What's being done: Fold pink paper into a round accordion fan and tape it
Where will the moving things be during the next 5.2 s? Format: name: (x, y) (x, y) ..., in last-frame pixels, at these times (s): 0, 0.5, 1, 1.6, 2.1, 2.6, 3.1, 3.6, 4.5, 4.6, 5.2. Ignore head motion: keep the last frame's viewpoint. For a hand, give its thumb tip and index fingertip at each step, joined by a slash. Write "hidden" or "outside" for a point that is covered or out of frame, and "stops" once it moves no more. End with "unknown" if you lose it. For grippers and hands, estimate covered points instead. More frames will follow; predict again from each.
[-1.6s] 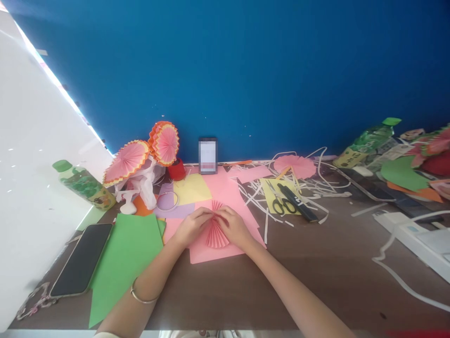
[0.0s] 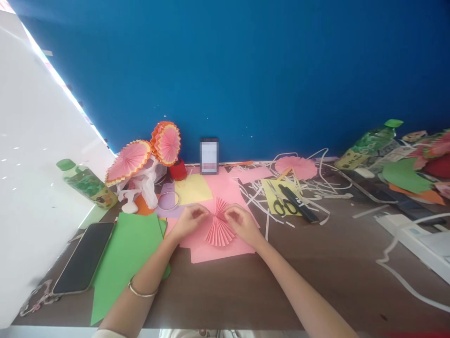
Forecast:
pink pleated paper fan: (219, 223) (218, 224) (216, 223) (218, 225) (215, 218) (221, 219) (220, 220) (218, 217) (216, 216) stops
black-handled scissors: (282, 203) (282, 203) (282, 203) (282, 203) (282, 203) (282, 203) (286, 202) (265, 210) (221, 220) stops
left hand: (207, 214)/(209, 217) (210, 212)/(209, 216) (212, 210)/(212, 215) (215, 217)/(214, 215) (208, 211)/(207, 207) (207, 211)/(208, 208) (206, 211)/(208, 208) (202, 208)/(204, 202) stops
right hand: (227, 215)/(226, 217) (225, 211)/(226, 214) (222, 212)/(223, 216) (219, 216)/(217, 213) (217, 223)/(215, 218) (284, 199)/(284, 197) (286, 202)/(288, 208) (257, 210)/(267, 216) (231, 224)/(235, 224) stops

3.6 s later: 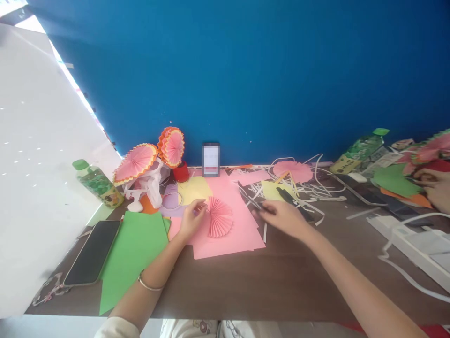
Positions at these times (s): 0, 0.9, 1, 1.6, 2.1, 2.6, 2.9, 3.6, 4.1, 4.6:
black-handled scissors: (263, 208) (222, 218) (222, 218) (222, 218) (221, 221) (219, 219) (219, 219) (219, 219) (217, 218) (217, 214)
left hand: (204, 208)/(206, 202) (206, 207)/(207, 202) (206, 207)/(207, 202) (205, 207)/(207, 202) (204, 207)/(207, 206) (204, 207)/(205, 204) (204, 207)/(205, 203) (203, 207)/(203, 202) (202, 206)/(202, 204) (195, 201)/(192, 199)
right hand: (256, 209)/(266, 216) (231, 223)/(236, 224) (231, 223)/(236, 224) (231, 222)/(235, 224) (228, 224)/(235, 226) (227, 223)/(233, 226) (226, 223)/(232, 225) (224, 224)/(232, 226) (222, 222)/(229, 223) (224, 219)/(230, 222)

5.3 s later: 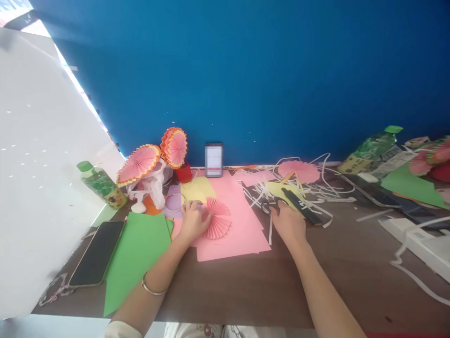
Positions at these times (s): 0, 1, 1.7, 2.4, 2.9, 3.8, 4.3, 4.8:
pink pleated paper fan: (217, 219) (222, 210) (218, 210) (229, 212) stops
black-handled scissors: (272, 203) (282, 204) stops
white tape roll: (175, 201) (175, 201) (175, 201) (216, 204) (228, 216) (223, 219) stops
left hand: (211, 214)/(208, 214) (215, 210)/(214, 204) (203, 204)/(204, 202) (214, 214)/(216, 216) (226, 229)/(232, 225) (228, 235)/(235, 219) (230, 238)/(234, 213) (229, 233)/(234, 222)
right hand: (273, 208)/(277, 207) (229, 209)/(233, 200) (231, 212)/(236, 208) (239, 210)/(233, 201) (240, 211)/(231, 205) (231, 215)/(226, 209) (233, 212)/(227, 209) (234, 213)/(229, 210)

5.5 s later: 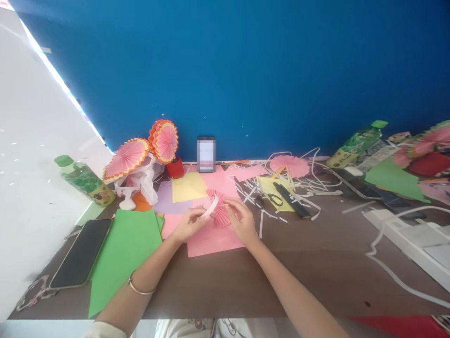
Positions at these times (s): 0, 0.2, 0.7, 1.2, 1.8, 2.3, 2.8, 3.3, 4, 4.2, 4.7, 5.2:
pink pleated paper fan: (219, 208) (219, 208) (219, 208) (219, 208) (219, 208) (219, 208) (219, 208) (219, 208) (219, 208) (225, 210) (223, 217) (223, 221)
white tape roll: (210, 207) (213, 209) (213, 212) (214, 214) (213, 211) (214, 212) (211, 210) (201, 208) (188, 198) stops
short white tape strip: hidden hidden hidden hidden hidden hidden hidden (224, 205) (230, 198) (232, 203) (234, 202) (230, 209)
left hand: (210, 217)/(214, 219) (215, 224)/(211, 232) (215, 226)/(223, 232) (215, 229)/(222, 233) (214, 225)/(218, 233) (212, 225)/(220, 231) (215, 226)/(207, 231) (208, 216)/(203, 222) (212, 200)/(207, 195) (219, 202)/(215, 196) (214, 209)/(220, 210) (223, 221)/(227, 209)
right hand: (227, 207)/(223, 203) (226, 209)/(221, 201) (224, 211)/(220, 207) (227, 211)/(226, 214) (229, 207)/(226, 204) (228, 208)/(229, 211) (226, 206)/(230, 202) (235, 203)/(236, 202) (241, 197)/(243, 196) (243, 196)/(245, 196) (242, 199)/(244, 198) (233, 204)/(235, 198)

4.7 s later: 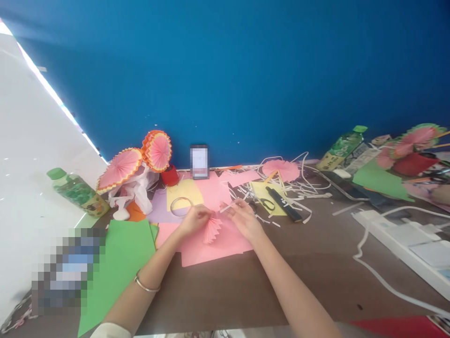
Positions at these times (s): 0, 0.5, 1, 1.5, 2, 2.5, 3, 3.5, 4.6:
pink pleated paper fan: (213, 224) (213, 230) (211, 229) (212, 230) (213, 232) (215, 232) (211, 232) stops
short white tape strip: (226, 208) (222, 215) (216, 219) stops
left hand: (207, 215)/(214, 216) (216, 228)/(220, 216) (217, 228)/(220, 215) (216, 226)/(219, 216) (217, 227)/(219, 217) (217, 224)/(218, 219) (218, 225)/(218, 219) stops
right hand: (233, 205)/(235, 204) (224, 210)/(227, 204) (220, 213)/(220, 208) (219, 215)/(218, 209) (219, 215)/(220, 205) (219, 215)/(220, 205) (220, 214)/(220, 207) stops

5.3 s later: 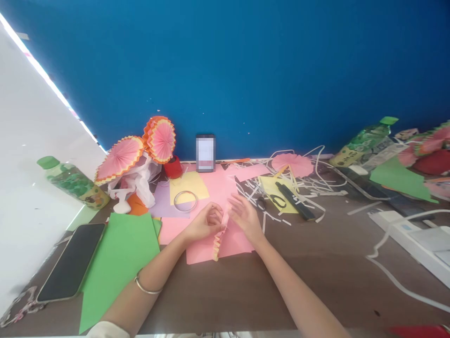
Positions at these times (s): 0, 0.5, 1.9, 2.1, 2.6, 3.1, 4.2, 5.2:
short white tape strip: (225, 219) (228, 219) (222, 206) stops
left hand: (227, 226)/(221, 213) (227, 229)/(219, 220) (222, 217)/(217, 209) (223, 217)/(218, 210) (222, 217)/(218, 210) (223, 217)/(216, 209) (221, 219)/(217, 211) (221, 220)/(218, 211)
right hand: (229, 209)/(231, 196) (231, 206)/(236, 200) (228, 218)/(219, 216) stops

